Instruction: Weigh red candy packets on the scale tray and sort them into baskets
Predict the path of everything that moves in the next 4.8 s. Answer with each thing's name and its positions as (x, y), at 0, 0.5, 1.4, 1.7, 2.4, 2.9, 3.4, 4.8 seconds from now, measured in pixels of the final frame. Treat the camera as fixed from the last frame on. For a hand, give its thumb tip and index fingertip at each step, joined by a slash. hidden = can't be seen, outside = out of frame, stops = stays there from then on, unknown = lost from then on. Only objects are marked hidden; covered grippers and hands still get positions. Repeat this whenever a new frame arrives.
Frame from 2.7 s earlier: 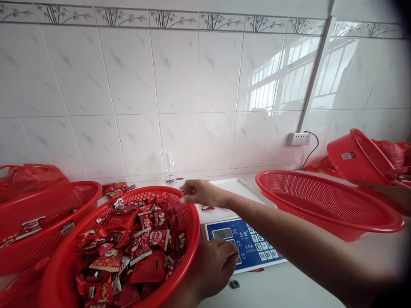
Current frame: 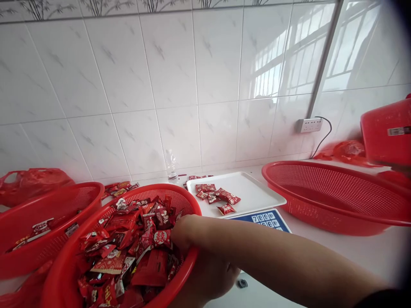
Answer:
bunch of red candy packets: (217, 196) (217, 196) (217, 196) (219, 198) (219, 192) (217, 190) (228, 189) (215, 194)
left hand: (237, 257)/(238, 248) (241, 253)/(246, 257) (273, 259)/(274, 246) (221, 211)/(221, 184) (228, 201)/(221, 185) (218, 184)/(215, 183) (241, 195)/(232, 184) (207, 211)/(219, 198)
right hand: (181, 253)/(182, 254) (189, 194)/(182, 196) (240, 213)/(232, 208) (236, 219)/(227, 206) (237, 211)/(232, 196) (241, 208)/(233, 196) (248, 198)/(241, 191) (251, 196)/(242, 193)

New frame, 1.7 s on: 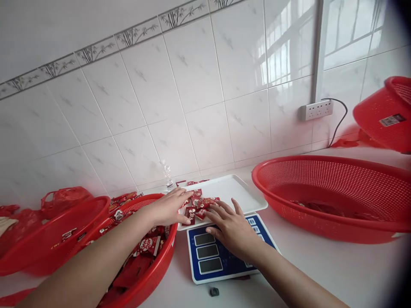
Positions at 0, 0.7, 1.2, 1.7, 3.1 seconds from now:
bunch of red candy packets: (201, 206) (208, 199) (206, 197) (218, 195) (202, 202)
left hand: (191, 221)/(196, 194) (208, 209)/(206, 192) (200, 192)/(198, 191) (223, 202)/(218, 191) (184, 220)/(201, 207)
right hand: (207, 229)/(202, 216) (212, 220)/(208, 205) (214, 217)/(209, 205) (218, 207)/(216, 199) (220, 205)/(216, 201)

